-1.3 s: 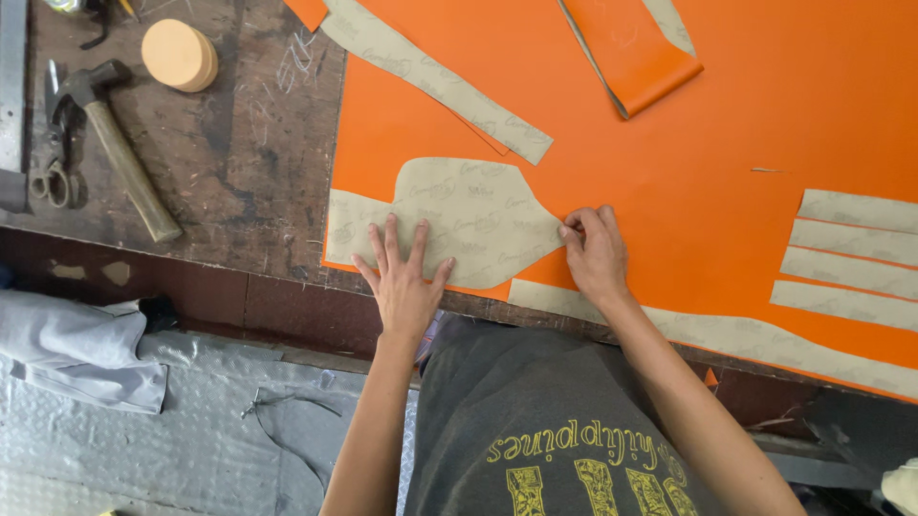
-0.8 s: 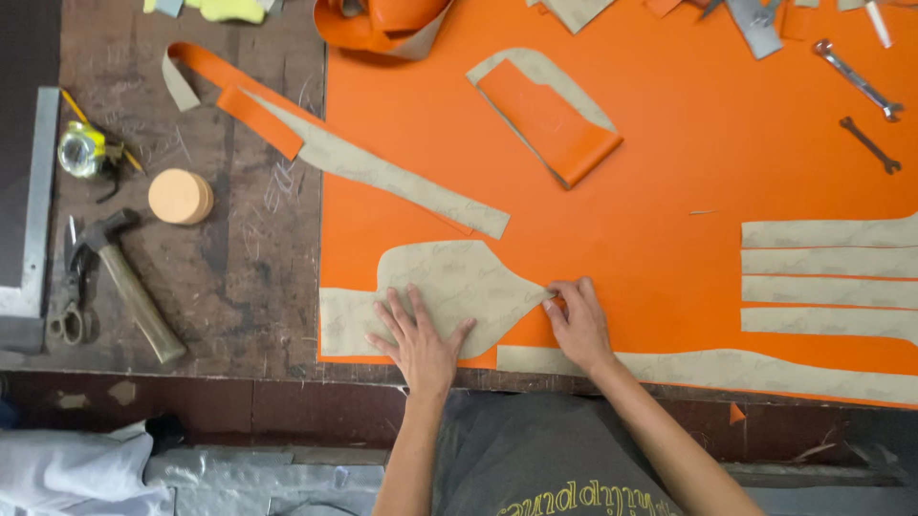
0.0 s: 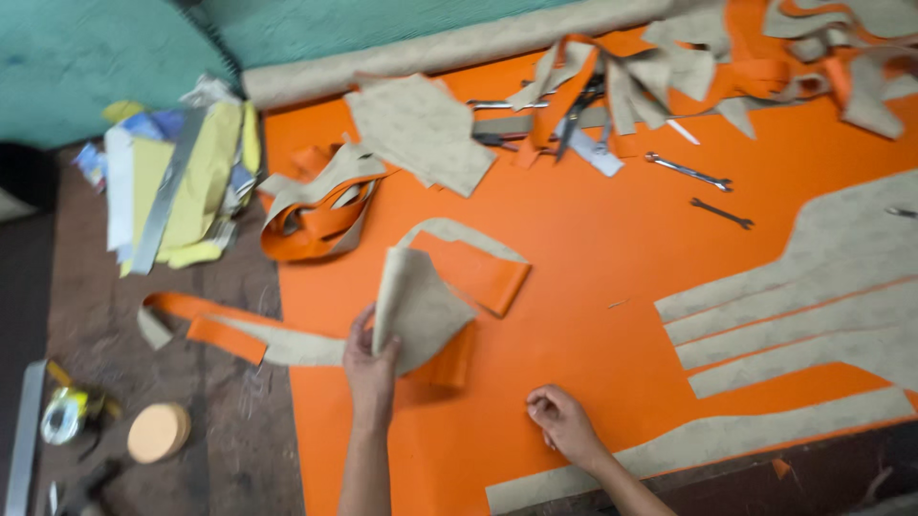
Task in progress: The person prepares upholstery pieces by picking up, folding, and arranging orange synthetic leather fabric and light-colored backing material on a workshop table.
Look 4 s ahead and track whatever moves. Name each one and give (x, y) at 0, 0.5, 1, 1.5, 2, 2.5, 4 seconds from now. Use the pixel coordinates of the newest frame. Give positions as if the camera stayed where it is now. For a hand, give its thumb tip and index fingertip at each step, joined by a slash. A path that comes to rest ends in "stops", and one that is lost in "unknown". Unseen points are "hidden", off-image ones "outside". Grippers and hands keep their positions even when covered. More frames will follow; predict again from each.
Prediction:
wide beige-backed orange leather panel: (423, 315) (425, 251) stops
long orange leather strip with beige backing: (298, 347) (298, 347) (321, 326) (324, 319) (326, 343) (330, 350) (382, 408)
left hand: (397, 338)/(374, 307) (443, 366)/(405, 331) (440, 358)/(402, 330) (339, 329)/(304, 313) (321, 347)/(287, 336) (282, 340)/(236, 330) (204, 484)/(205, 467)
right hand: (531, 404)/(531, 407) (560, 418)/(561, 415) (568, 414)/(571, 412) (573, 404)/(574, 403) (566, 393)/(567, 396) (518, 371)/(521, 354) (582, 360)/(583, 362)

